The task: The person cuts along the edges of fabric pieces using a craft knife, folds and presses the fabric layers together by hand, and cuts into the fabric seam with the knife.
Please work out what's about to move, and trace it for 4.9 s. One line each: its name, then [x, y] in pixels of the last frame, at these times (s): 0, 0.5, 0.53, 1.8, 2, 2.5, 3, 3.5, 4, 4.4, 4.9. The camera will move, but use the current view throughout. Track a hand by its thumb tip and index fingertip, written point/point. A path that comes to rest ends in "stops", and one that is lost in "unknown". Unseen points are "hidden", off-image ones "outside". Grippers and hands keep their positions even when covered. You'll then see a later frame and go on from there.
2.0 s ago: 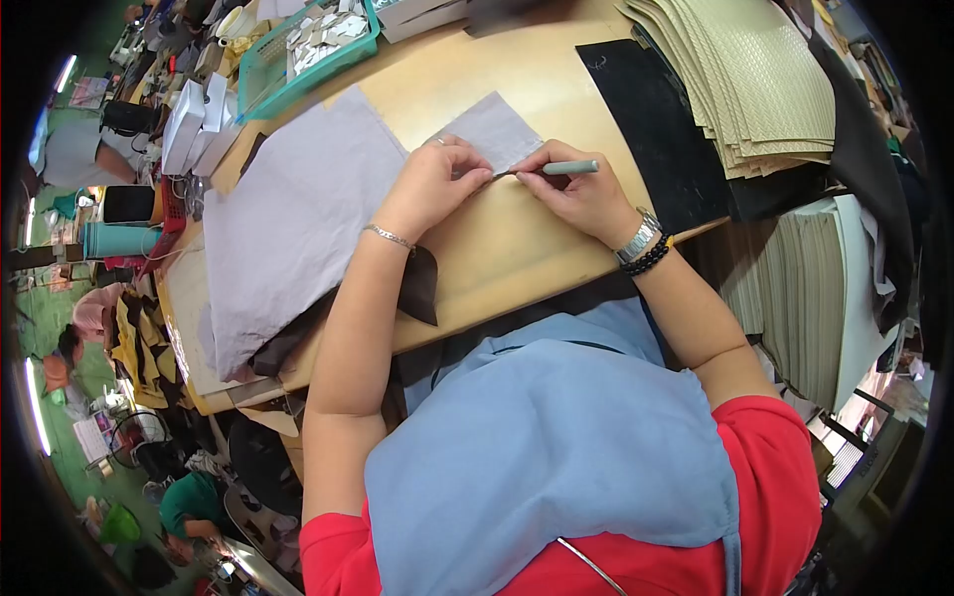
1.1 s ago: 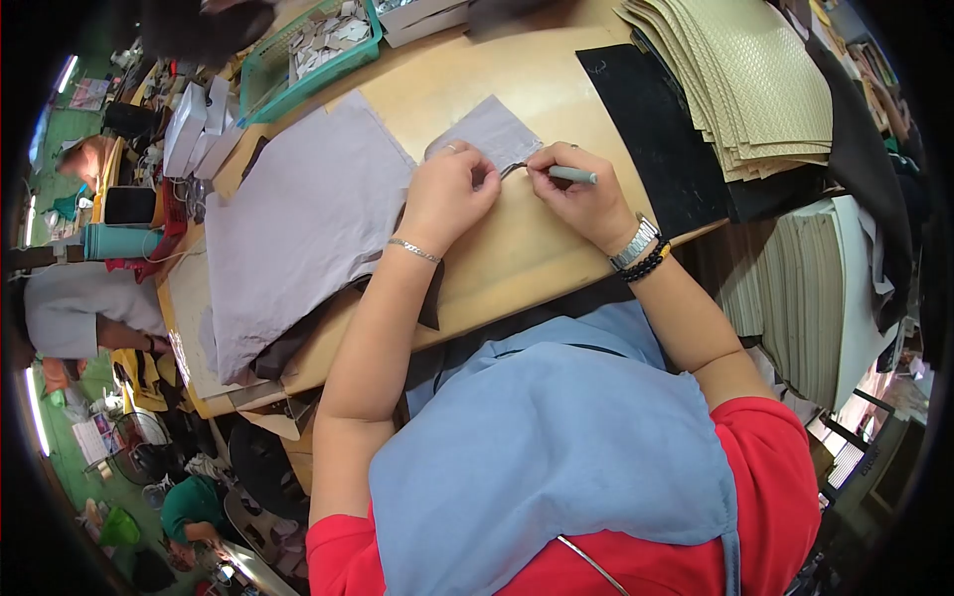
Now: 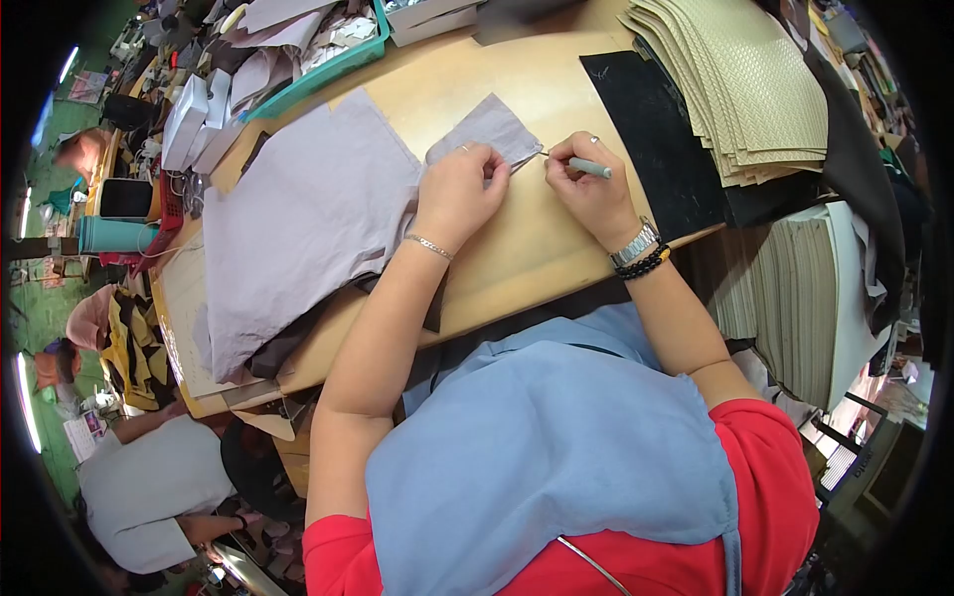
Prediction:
craft knife with grey-green handle: [580, 164] [580, 161] [582, 158] [584, 150] [587, 170] [550, 198] [521, 211] [512, 209] [504, 206] [491, 207] [526, 187]
lilac and dark brown layered fabric piece: [320, 223] [319, 223] [317, 223] [317, 225] [309, 229] [302, 233] [305, 236] [305, 228] stops
left hand: [504, 168]/[493, 169] [497, 164]/[486, 167] [497, 164]/[486, 167] [500, 173]/[490, 174] [494, 173]/[485, 171] [494, 172]/[484, 175] [495, 164]/[486, 164] [497, 143]/[486, 144] [489, 130]/[478, 131] [469, 116]/[461, 119] [476, 143]/[466, 137]
right hand: [554, 163]/[559, 160] [552, 155]/[554, 150] [551, 153]/[554, 148] [552, 148]/[557, 143] [546, 169]/[550, 164] [520, 200]/[521, 191] [498, 218]/[496, 209] [486, 214]/[484, 205] [479, 205]/[481, 198] [464, 209]/[471, 206] [491, 190]/[497, 185]

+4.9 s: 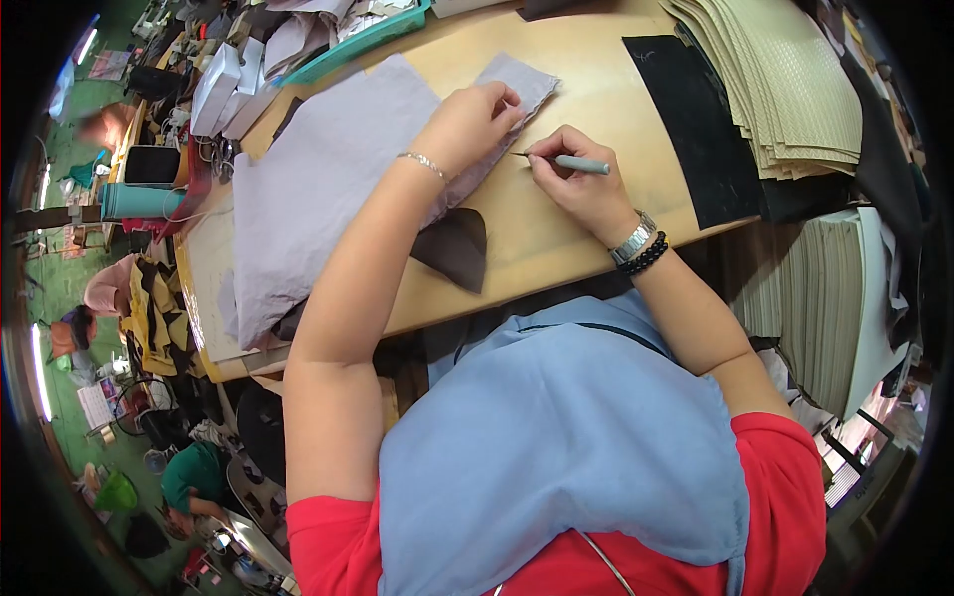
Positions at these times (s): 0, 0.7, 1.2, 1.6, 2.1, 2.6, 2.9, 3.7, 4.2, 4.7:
craft knife with grey-green handle: [568, 161] [564, 162] [536, 179] [536, 183] [549, 167] [532, 178] [534, 177] [518, 184] [513, 193] [507, 194]
left hand: [518, 115]/[507, 109] [500, 150]/[491, 147] [488, 136]/[482, 141] [482, 127]/[478, 133] [487, 138]/[481, 142] [490, 135]/[483, 138] [489, 136]/[481, 137] [461, 179]/[453, 177] [458, 179]/[450, 185] [451, 173]/[450, 183]
right hand: [533, 161]/[539, 157] [530, 164]/[534, 159] [506, 182]/[513, 177] [497, 190]/[501, 180] [512, 168]/[517, 164] [501, 182]/[506, 177] [503, 183]/[507, 178] [495, 188]/[495, 180] [486, 195]/[491, 190] [475, 200]/[482, 197]

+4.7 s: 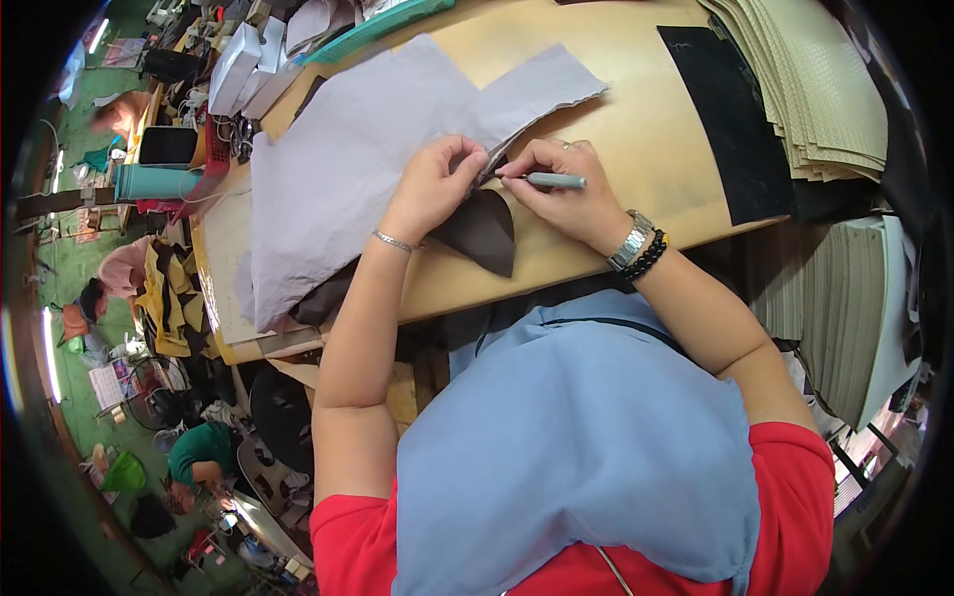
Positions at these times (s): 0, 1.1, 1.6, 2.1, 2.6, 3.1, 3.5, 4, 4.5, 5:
craft knife with grey-green handle: [541, 179] [579, 165] [722, 75] [701, 67] stops
lilac and dark brown layered fabric piece: [362, 179] [366, 176] [358, 175] [337, 177] [289, 253] [367, 206] [415, 194] [407, 198] stops
left hand: [483, 154]/[481, 165] [484, 155]/[480, 161] [491, 121]/[475, 115] [382, 171]/[376, 163] [168, 377]/[159, 372] [473, 98]/[459, 92] [559, 154]/[549, 125] [559, 156]/[559, 133] [568, 167]/[548, 97] [573, 174]/[559, 121]
right hand: [508, 184]/[515, 181] [535, 164]/[538, 161] [709, 88]/[726, 91] [502, 155]/[459, 98] [295, 267]/[236, 206] [600, 134]/[593, 91] [628, 132]/[615, 101] [605, 142]/[587, 118] [619, 160]/[611, 136] [596, 149]/[577, 127]

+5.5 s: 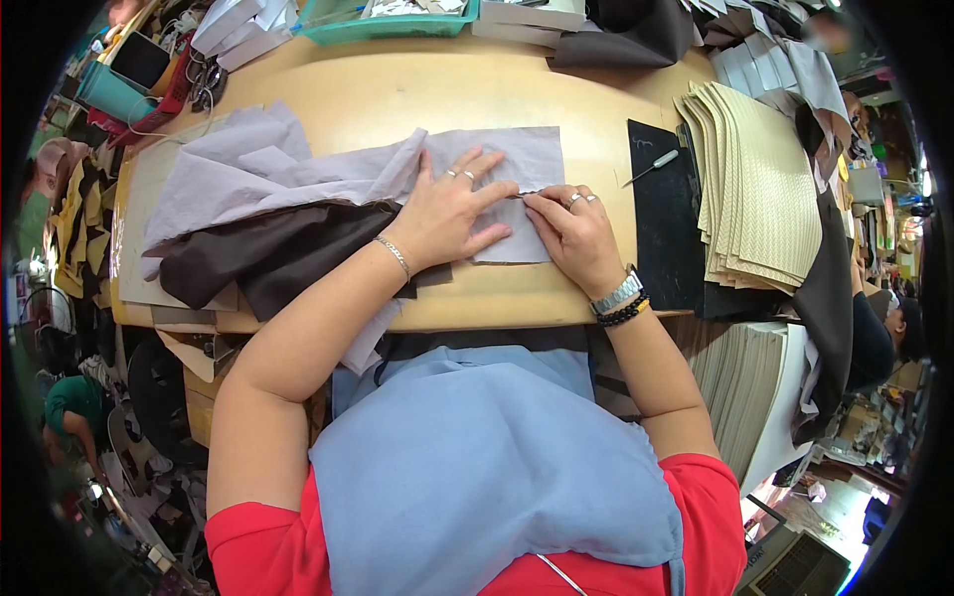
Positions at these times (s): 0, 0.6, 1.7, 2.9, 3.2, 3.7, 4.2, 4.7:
left hand: [503, 231]/[510, 191] [501, 229]/[514, 190] [518, 218]/[548, 190] [485, 210]/[486, 188] [485, 188]/[476, 183] [474, 200]/[469, 192] [451, 209]/[455, 199] [431, 221]/[432, 200]
right hand: [534, 216]/[530, 197] [538, 209]/[543, 192] [574, 207]/[574, 197] [551, 223]/[533, 192] [541, 224]/[522, 193] [534, 222]/[510, 191] [516, 222]/[493, 188] [495, 222]/[474, 190]

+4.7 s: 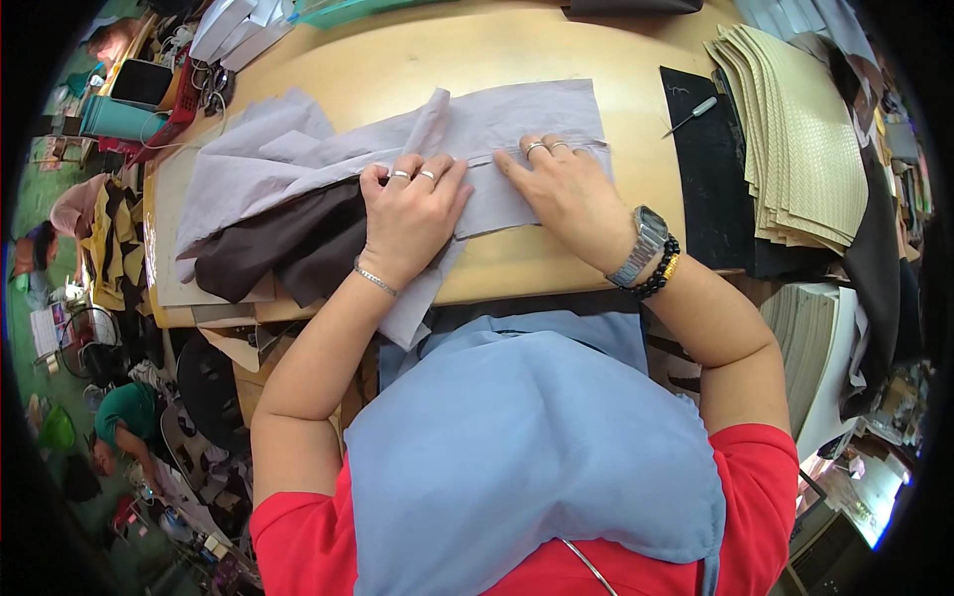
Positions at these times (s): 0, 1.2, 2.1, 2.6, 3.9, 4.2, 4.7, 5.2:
lilac and dark brown layered fabric piece: [355, 185] [337, 189] [335, 196] [329, 194] [342, 189] [330, 190] [329, 186] [343, 184]
left hand: [464, 188]/[461, 167] [438, 161]/[428, 155] [415, 182]/[422, 173] [415, 185]/[432, 166] [410, 193]/[434, 168] [417, 192]/[435, 168] [411, 195]/[436, 167] [474, 202]/[470, 183]
right hand: [531, 183]/[505, 151] [488, 195]/[455, 159] [477, 196]/[450, 164] [476, 201]/[458, 163] [611, 173]/[603, 136] [566, 165]/[575, 123] [551, 194]/[572, 142] [583, 222]/[595, 145]

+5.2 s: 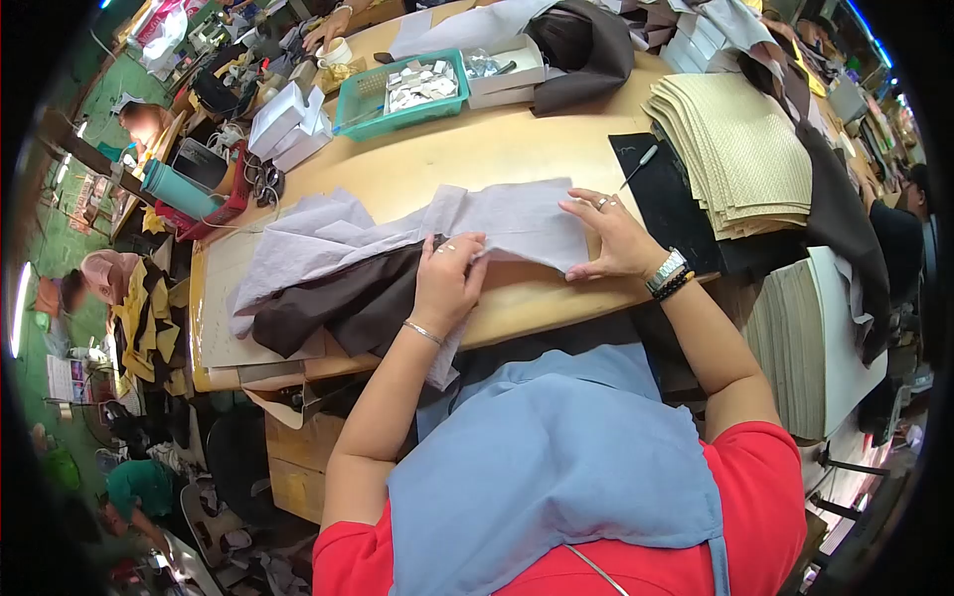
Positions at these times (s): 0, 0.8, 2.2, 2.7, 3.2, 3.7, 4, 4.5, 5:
lilac and dark brown layered fabric piece: [388, 253] [386, 265] [322, 309] [357, 234] [401, 283] [380, 285] [367, 247] [387, 271] [374, 285]
left hand: [486, 262]/[481, 248] [429, 246]/[439, 243] [218, 314]/[229, 302] [183, 288]/[195, 274] [364, 285]/[321, 252] [443, 361]/[428, 336] [245, 326]/[240, 313] [447, 351]/[411, 305] [284, 362]/[275, 351]
right hand: [570, 262]/[566, 204] [532, 205]/[538, 178] [471, 240]/[445, 185] [532, 121]/[518, 111] [516, 213]/[503, 193] [447, 170]/[434, 162] [487, 146]/[482, 143] [545, 181]/[540, 156] [492, 199]/[473, 190]

